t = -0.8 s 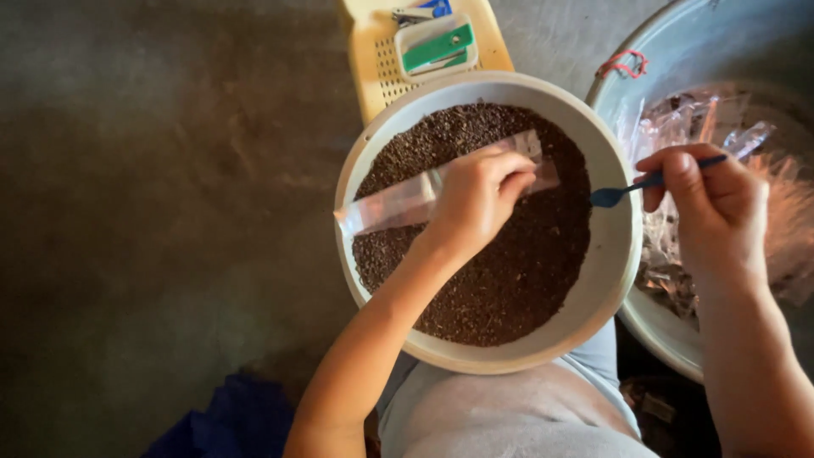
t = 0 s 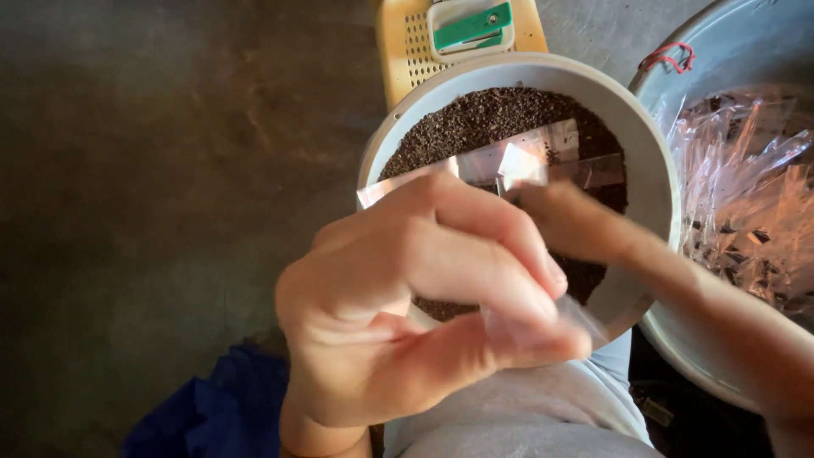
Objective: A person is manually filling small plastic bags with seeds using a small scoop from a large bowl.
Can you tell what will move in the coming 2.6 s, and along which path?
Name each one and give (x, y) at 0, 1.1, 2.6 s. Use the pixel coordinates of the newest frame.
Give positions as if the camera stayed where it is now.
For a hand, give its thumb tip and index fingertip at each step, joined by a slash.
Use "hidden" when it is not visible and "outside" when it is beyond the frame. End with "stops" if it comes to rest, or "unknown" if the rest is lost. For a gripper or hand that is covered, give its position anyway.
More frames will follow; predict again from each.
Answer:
narrow clear plastic bag: (547, 324) (588, 208) (556, 164)
left hand: (564, 305)/(507, 281) (636, 258)/(624, 168) (503, 65)/(502, 46)
right hand: (523, 224)/(514, 215) (717, 180)/(632, 204) (607, 266)/(601, 256)

